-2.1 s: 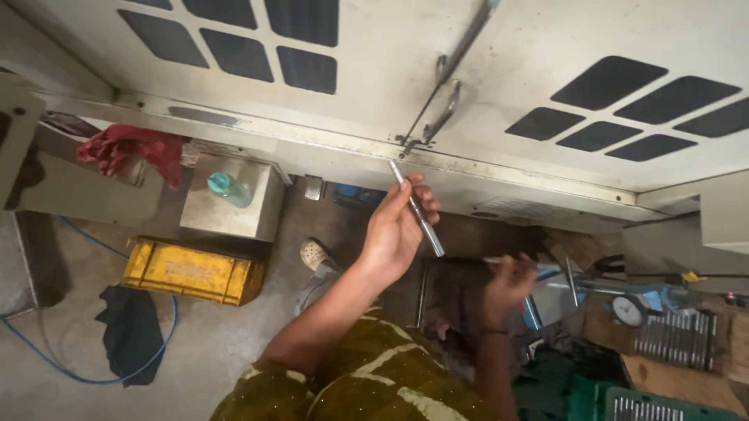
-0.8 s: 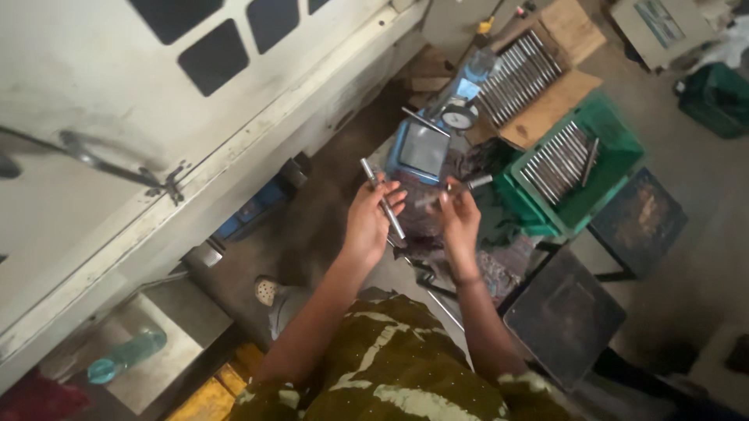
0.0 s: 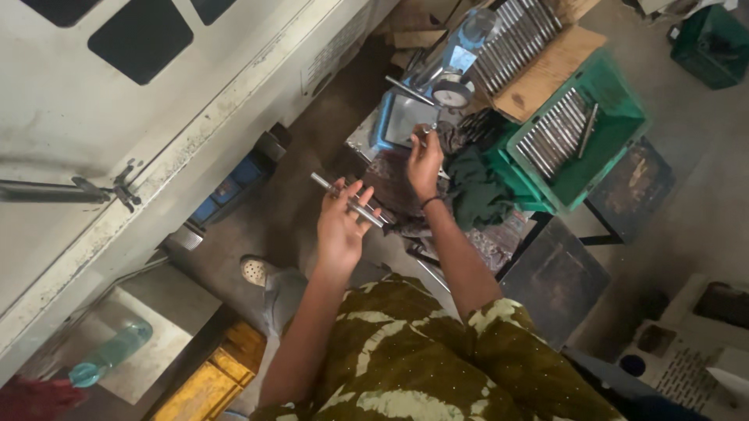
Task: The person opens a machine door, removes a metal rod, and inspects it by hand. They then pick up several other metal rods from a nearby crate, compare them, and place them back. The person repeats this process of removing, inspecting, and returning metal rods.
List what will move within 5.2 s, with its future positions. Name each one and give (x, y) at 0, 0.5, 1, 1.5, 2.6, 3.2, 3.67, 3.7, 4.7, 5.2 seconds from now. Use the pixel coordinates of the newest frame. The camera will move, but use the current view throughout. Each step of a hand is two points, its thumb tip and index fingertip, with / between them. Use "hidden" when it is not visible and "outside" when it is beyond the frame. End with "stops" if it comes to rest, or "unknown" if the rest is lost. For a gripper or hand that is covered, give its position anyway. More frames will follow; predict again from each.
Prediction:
shiny steel rod: (348, 200) (346, 209) (343, 213) (336, 216) (335, 212) (338, 200) (365, 206) (366, 206) (377, 183) (338, 199)
shiny steel rod: (426, 132) (428, 128) (431, 115) (434, 112) (432, 109) (425, 178) (439, 169) (437, 168) (469, 168) (375, 170)
dark flat metal snap gauge: hidden hidden hidden hidden hidden hidden hidden hidden (438, 175) (370, 208)
left hand: (345, 193)/(342, 183) (336, 201)/(340, 192) (330, 205)/(336, 195) (323, 208)/(330, 199) (322, 205)/(329, 196) (334, 170)/(344, 193) (372, 170)/(382, 186) (371, 171)/(383, 184) (402, 181)/(399, 183) (364, 190)/(361, 190)
right hand: (413, 122)/(417, 114) (416, 118)/(419, 113) (418, 101)/(422, 97) (418, 101)/(422, 96) (417, 99)/(424, 94) (411, 179)/(412, 168) (432, 169)/(442, 156) (431, 169)/(442, 154) (451, 170)/(440, 177) (377, 189)/(376, 194)

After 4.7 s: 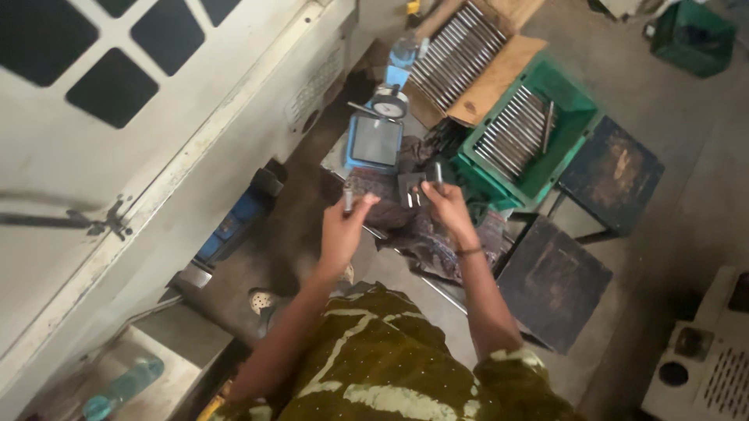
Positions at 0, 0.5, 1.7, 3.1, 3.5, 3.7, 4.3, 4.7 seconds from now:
shiny steel rod: (348, 201) (304, 216) (167, 274) (153, 312) (150, 312) (166, 314) (168, 301) (173, 265)
shiny steel rod: (439, 179) (337, 187) (225, 257) (201, 302) (220, 297) (250, 291) (232, 252) (218, 256)
dark flat metal snap gauge: (411, 189) (336, 222) (203, 261) (189, 295) (192, 292) (175, 289) (98, 297) (135, 281)
left hand: (369, 196)/(370, 199) (325, 205)/(326, 207) (176, 256)/(203, 257) (160, 292)/(182, 289) (158, 294)/(178, 291) (140, 288)/(166, 284) (71, 316)/(113, 285) (119, 297)/(150, 271)
right hand: (422, 183)/(414, 191) (340, 204)/(341, 209) (261, 245)/(241, 237) (212, 313)/(198, 292) (220, 312)/(224, 298) (211, 300)/(227, 291) (204, 284)/(194, 274) (173, 265)/(156, 264)

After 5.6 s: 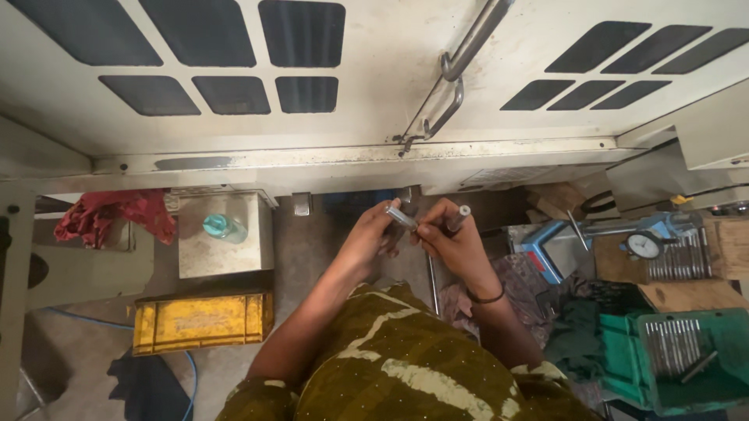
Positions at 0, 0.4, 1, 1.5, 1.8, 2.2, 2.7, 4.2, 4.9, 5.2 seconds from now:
shiny steel rod: (407, 222) (407, 222) (410, 233) (468, 286) (495, 306) (537, 315) hidden (553, 278) (461, 232) (444, 245)
shiny steel rod: (458, 219) (457, 211) (446, 231) (495, 301) (513, 329) (541, 307) hidden (566, 284) (475, 228) (462, 244)
dark flat metal snap gauge: (398, 225) (404, 222) (419, 233) (478, 278) (496, 294) (509, 287) hidden hidden hidden hidden
small U-shaped steel snap gauge: hidden hidden hidden hidden hidden hidden hidden (519, 267) (426, 244) (397, 251)
left hand: (394, 201)/(399, 222) (396, 202)/(407, 217) (410, 212)/(414, 228) (481, 267)/(479, 280) (508, 285)/(500, 296) (513, 273)/(510, 276) (547, 291)/(537, 286) (511, 239)/(527, 260) (415, 226)/(415, 227) (385, 219)/(398, 234)
right hand: (422, 224)/(427, 225) (422, 228)/(429, 225) (429, 245)/(424, 239) (461, 301)/(459, 289) (488, 315)/(487, 322) (530, 307)/(533, 318) (525, 302)/(529, 300) (541, 286)/(535, 281) (448, 231)/(453, 245) (440, 257)/(430, 243)

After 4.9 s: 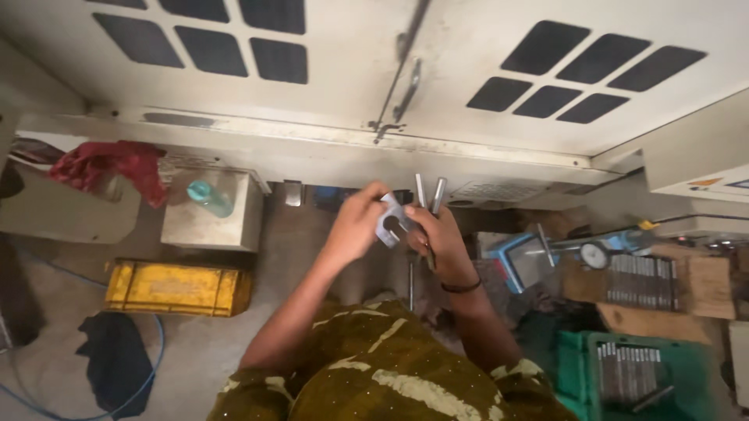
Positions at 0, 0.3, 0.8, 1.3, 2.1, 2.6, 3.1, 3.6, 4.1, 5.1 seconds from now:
shiny steel rod: (424, 210) (404, 217) (363, 247) (359, 249) (358, 224) (365, 224) (373, 228) (380, 221) (448, 281) (535, 381)
shiny steel rod: (437, 208) (420, 218) (388, 254) (384, 251) (374, 228) (361, 245) (357, 257) (408, 265) (457, 278) (535, 391)
small U-shaped steel snap gauge: (392, 220) (366, 224) (362, 241) (363, 241) (345, 227) (356, 241) (361, 247) (368, 252) (443, 280) hidden
left hand: (384, 201)/(385, 205) (358, 193)/(369, 209) (352, 210)/(365, 226) (355, 217)/(363, 233) (333, 214)/(358, 220) (342, 213)/(366, 233) (349, 219)/(360, 244) (361, 222)/(370, 240) (452, 266)/(438, 268) (518, 321)/(516, 323)
right hand: (411, 207)/(416, 222) (399, 228)/(393, 215) (374, 263)/(376, 256) (369, 265)/(373, 263) (371, 241)/(372, 222) (371, 256)/(368, 237) (371, 263)/(367, 251) (384, 257)/(391, 265) (460, 276)/(446, 267) (545, 384)/(545, 372)

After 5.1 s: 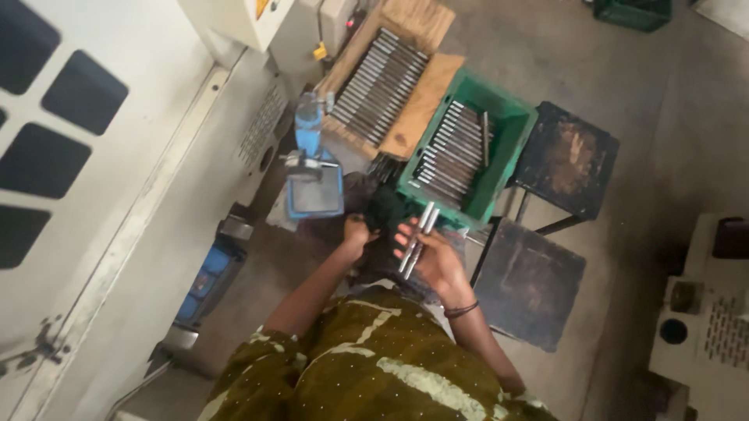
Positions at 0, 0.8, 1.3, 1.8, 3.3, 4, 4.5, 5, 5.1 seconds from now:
shiny steel rod: (414, 239) (397, 202) (377, 206) (405, 206) (195, 257) (161, 269) (210, 294) (225, 287) (226, 285)
shiny steel rod: (421, 243) (405, 208) (386, 208) (416, 205) (205, 243) (169, 254) (216, 279) (232, 272) (234, 270)
left hand: (367, 206)/(370, 205) (374, 193)/(383, 189) (384, 196)/(389, 184) (400, 212)/(404, 194) (195, 261)/(208, 227) (205, 248)/(179, 228) (237, 265)/(219, 246) (246, 267)/(233, 242) (246, 267)/(235, 241)
right hand: (419, 234)/(412, 221) (408, 204)/(392, 192) (384, 214)/(382, 196) (403, 211)/(415, 201) (239, 243)/(241, 242) (220, 248)/(206, 245) (249, 250)/(224, 241) (259, 241)/(234, 235) (260, 241)/(233, 235)

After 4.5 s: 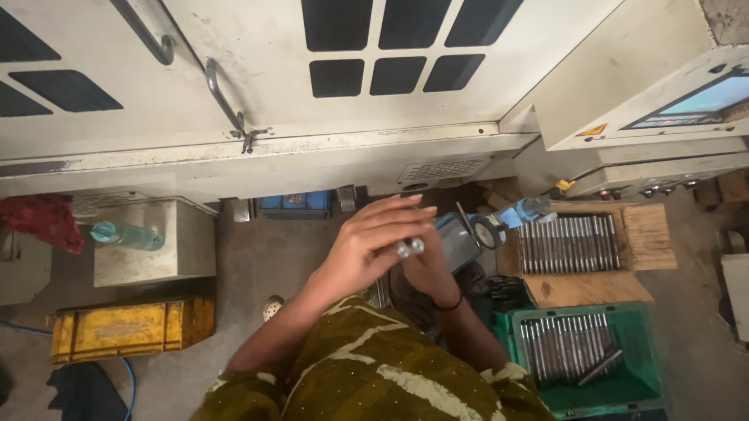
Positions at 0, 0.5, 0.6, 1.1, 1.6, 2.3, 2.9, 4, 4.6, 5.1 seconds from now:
shiny steel rod: (403, 248) (419, 256) (421, 255) (446, 231) (502, 301) (615, 237) (613, 240) (621, 251) stops
shiny steel rod: (417, 246) (433, 254) (436, 254) (463, 238) (510, 307) (621, 239) (620, 241) (627, 251) stops
left hand: (412, 247)/(428, 228) (417, 254)/(441, 237) (416, 254)/(443, 238) (451, 253)/(464, 234) (484, 295)/(492, 270) (460, 297)/(467, 292) (465, 305)/(470, 308) (490, 281)/(497, 287) (487, 268)/(496, 277) (501, 270)/(515, 287)
right hand: (401, 240)/(399, 219) (413, 243)/(409, 224) (413, 244)/(409, 223) (427, 256)/(425, 247) (482, 306)/(472, 291) (587, 242)/(600, 236) (582, 245)/(590, 236) (573, 251)/(594, 237) (596, 373)/(580, 363) (580, 373)/(585, 373)

